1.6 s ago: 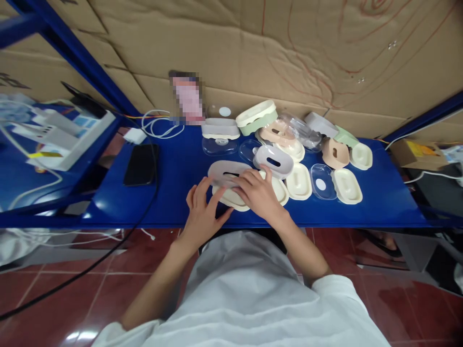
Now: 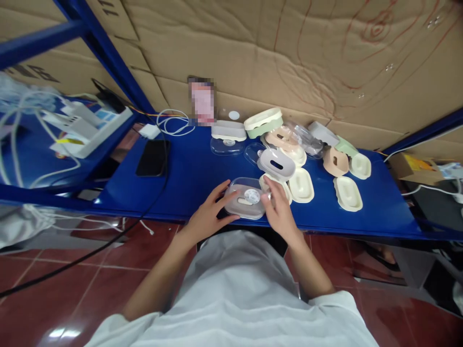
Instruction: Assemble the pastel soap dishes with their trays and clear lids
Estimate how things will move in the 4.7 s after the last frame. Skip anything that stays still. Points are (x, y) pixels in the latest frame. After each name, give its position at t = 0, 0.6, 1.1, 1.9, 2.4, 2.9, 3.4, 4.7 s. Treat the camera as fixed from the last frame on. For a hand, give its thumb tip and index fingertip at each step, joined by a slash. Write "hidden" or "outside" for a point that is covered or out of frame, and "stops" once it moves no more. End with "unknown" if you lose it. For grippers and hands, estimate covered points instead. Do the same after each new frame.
lavender slotted soap dish: (245, 202) (239, 200) (216, 176) (212, 171) stops
clear lid with sticker: (247, 195) (241, 197) (217, 173) (213, 168) stops
lavender slotted soap dish: (276, 164) (276, 164) (276, 164) (250, 196) (254, 197) (250, 202) stops
cream soap tray: (279, 188) (279, 188) (274, 189) (252, 208) (254, 198) (250, 201) (249, 198) hidden
clear lid with sticker: (281, 134) (281, 134) (281, 134) (281, 134) (281, 134) (283, 139) (284, 173) (251, 198)
pink slotted soap dish: (279, 137) (279, 137) (279, 137) (279, 137) (279, 137) (280, 139) (279, 160) (270, 169)
left hand: (236, 216)/(239, 194) (235, 214)/(235, 193) (215, 192)/(207, 172) (247, 214)/(250, 195) (243, 213)/(249, 204) (242, 216)/(244, 209) (243, 213)/(242, 186) (244, 217)/(245, 192)
right hand: (263, 194)/(262, 177) (244, 217)/(239, 199) (273, 210)/(268, 198) (255, 221)/(249, 209) (265, 218)/(259, 203) (286, 159)/(297, 142) (289, 191)/(288, 176) (257, 221)/(253, 201)

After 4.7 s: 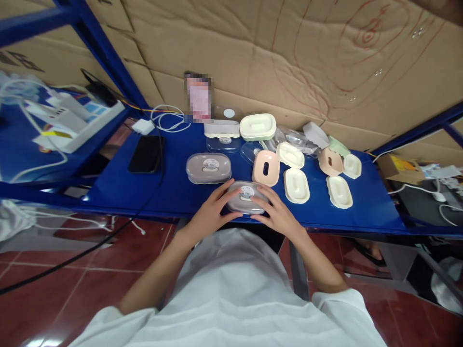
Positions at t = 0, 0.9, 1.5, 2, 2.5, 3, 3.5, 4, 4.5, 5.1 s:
lavender slotted soap dish: (208, 169) (205, 170) (275, 203) (397, 210) (388, 206) stops
clear lid with sticker: (209, 166) (206, 166) (276, 200) (398, 207) (389, 203) stops
lavender slotted soap dish: (247, 200) (374, 195) (363, 191) stops
clear lid with sticker: (247, 195) (375, 191) (365, 189) stops
pink slotted soap dish: (266, 169) (266, 169) (266, 169) (265, 168) (233, 187) (240, 185) (263, 184) (239, 186) stops
cream soap tray: (296, 186) (296, 186) (296, 186) (296, 186) (296, 186) (266, 184) (259, 196) (239, 185) stops
clear lid with sticker: hidden hidden hidden hidden hidden hidden (294, 138) (285, 140) (282, 150) (256, 161)
cream soap tray: (290, 155) (290, 155) (290, 155) (290, 155) (290, 155) (290, 155) (290, 155) (286, 153) (295, 168) (298, 168)
clear lid with sticker: hidden hidden hidden hidden hidden hidden hidden hidden (287, 151) (288, 165)
left hand: (240, 215)/(241, 190) (208, 183)/(206, 165) (266, 220)/(278, 197) (264, 197)/(272, 185) (234, 204)/(228, 202) (225, 197)/(229, 189) (250, 197)/(254, 193) (227, 198)/(229, 195) (228, 198)/(230, 196) (228, 200)/(230, 192)
right hand: (253, 218)/(249, 199) (359, 192)/(384, 196) (271, 225)/(275, 200) (388, 203)/(409, 209) (333, 202)/(337, 192) (270, 206)/(264, 204) (265, 207)/(258, 194) (287, 151)/(292, 136) (280, 156)/(284, 144) (252, 172)/(251, 161)

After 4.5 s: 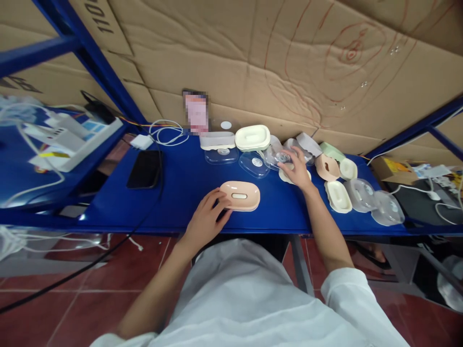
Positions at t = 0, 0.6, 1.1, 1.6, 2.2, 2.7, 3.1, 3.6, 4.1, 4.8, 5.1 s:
pink slotted soap dish: (240, 196) (241, 197) (239, 196) (236, 194) (234, 194) (195, 180) stops
clear lid with sticker: (279, 157) (255, 169) (255, 172) (237, 190) (234, 190) (195, 176) stops
lavender slotted soap dish: (272, 152) (272, 152) (272, 152) (272, 152) (272, 152) (272, 152) (272, 152) (272, 152) (272, 152) (279, 145) (271, 177)
cream soap tray: (293, 174) (296, 175) (296, 175) (296, 175) (296, 175) (296, 175) (296, 175) (297, 175) (285, 190) (245, 205) (247, 209)
clear lid with sticker: (285, 159) (286, 173) (286, 173) (286, 173) (286, 173) (286, 173) (285, 186) (262, 191) (268, 189) (280, 189) (280, 189)
left hand: (229, 209)/(231, 206) (229, 210)/(231, 202) (227, 209)/(227, 205) (224, 207)/(228, 192) (227, 207)/(227, 192) (199, 196)/(190, 179) (233, 204)/(239, 191) (251, 205)/(252, 187) (273, 202)/(268, 176) (237, 220)/(244, 215) (234, 221)/(237, 198)
right hand: (278, 163)/(282, 152) (251, 181)/(250, 170) (259, 186)/(257, 163) (243, 208)/(234, 191) (240, 211)/(230, 189) (261, 184)/(258, 172) (280, 204)/(280, 185) (296, 189)/(297, 181) (283, 209)/(280, 201) (278, 148)/(280, 155) (279, 196)/(276, 185)

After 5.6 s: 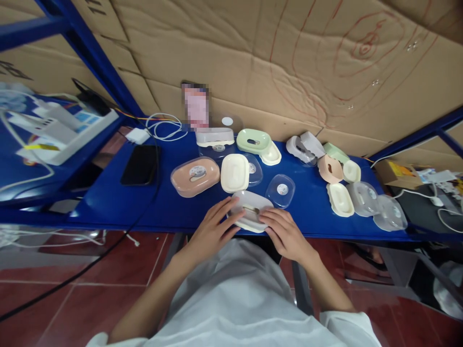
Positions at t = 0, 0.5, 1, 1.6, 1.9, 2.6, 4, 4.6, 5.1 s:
lavender slotted soap dish: (251, 209) (249, 208) (248, 211) (247, 213) (247, 212) (242, 211) (204, 193) stops
cream soap tray: (250, 224) (248, 213) (247, 215) (247, 213) (247, 213) hidden hidden hidden hidden
clear lid with sticker: (281, 191) (281, 191) (281, 191) (287, 197) (294, 203) (242, 208) (204, 189) stops
green slotted soap dish: (253, 141) (253, 141) (253, 141) (253, 141) (253, 141) (253, 141) (253, 141) (260, 144) (258, 207)
cream soap tray: (235, 173) (235, 173) (235, 173) (235, 173) (235, 173) (235, 173) (255, 198) (255, 213) (255, 222)
left hand: (236, 226)/(245, 213) (236, 223)/(241, 215) (238, 229)/(243, 222) (236, 228)/(241, 221) (235, 226)/(240, 211) (234, 225)/(236, 201) (222, 220)/(243, 208) (241, 226)/(251, 219) (242, 224)/(252, 206)
right hand: (268, 230)/(257, 217) (259, 232)/(251, 219) (260, 235)/(251, 224) (272, 208)/(282, 198) (289, 210)/(297, 199) (248, 231)/(237, 213) (281, 209)/(267, 213) (266, 154)/(264, 151) (272, 230)/(264, 218)

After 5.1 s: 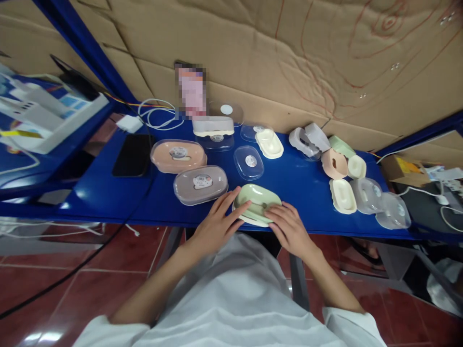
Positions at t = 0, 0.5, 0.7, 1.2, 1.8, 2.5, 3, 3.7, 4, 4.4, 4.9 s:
green slotted soap dish: (258, 203) (252, 205) (253, 207) (252, 209) (251, 208) (237, 163) stops
cream soap tray: (253, 219) (252, 207) (252, 206) (252, 207) hidden hidden hidden hidden hidden hidden hidden
clear lid with sticker: (249, 162) (249, 162) (249, 164) (254, 198) (253, 204) (238, 158) stops
lavender slotted soap dish: (213, 124) (213, 124) (213, 124) (213, 124) (213, 124) (213, 124) (213, 124) (213, 124) (223, 125) (265, 184) (250, 193)
cream soap tray: (269, 144) (269, 144) (269, 144) (269, 144) (269, 144) (275, 153) (254, 216) (247, 211) (247, 213) (234, 207) (245, 214)
left hand: (240, 220)/(251, 202) (241, 220)/(246, 214) (241, 220)/(246, 214) (241, 220)/(242, 196) (241, 220)/(243, 197) (238, 218)/(244, 203) (243, 224)/(254, 216) (240, 221)/(246, 216) (240, 221)/(245, 216) (236, 217)/(243, 202) (237, 216)/(244, 200)
right hand: (271, 227)/(263, 215) (266, 226)/(255, 214) (264, 184)/(256, 173) (273, 211)/(265, 190) (259, 226)/(254, 209) (272, 168)/(276, 156) (276, 178)/(266, 167) (249, 136)/(241, 132) (229, 132)/(230, 130) (281, 198)/(274, 191) (263, 212)/(255, 208)

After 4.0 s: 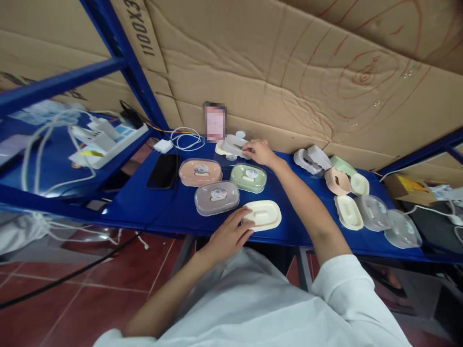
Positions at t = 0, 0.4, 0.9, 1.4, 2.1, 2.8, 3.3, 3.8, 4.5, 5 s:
lavender slotted soap dish: (237, 147) (274, 195) (260, 204) (257, 207) (257, 211) (261, 216) (261, 216) (262, 217) (269, 207) (286, 166)
clear lid with sticker: (263, 155) (263, 155) (263, 155) (263, 155) (276, 200) (262, 213) (262, 214) (263, 213) (271, 204) (287, 163)
left hand: (250, 230)/(254, 226) (246, 227)/(253, 212) (247, 225)/(254, 210) (247, 223)/(251, 216) (246, 224)/(248, 208) (249, 227)/(251, 208) (249, 228)/(252, 209) (248, 227)/(252, 207) (248, 225)/(250, 203) (248, 227)/(254, 218)
right hand: (242, 152)/(242, 151) (288, 209)/(282, 202) (271, 222)/(264, 218) (270, 218)/(262, 209) (284, 215)/(284, 197) (265, 232)/(264, 216) (267, 234)/(269, 220) (270, 234)/(275, 216) (279, 225)/(281, 207) (248, 158)/(244, 152)

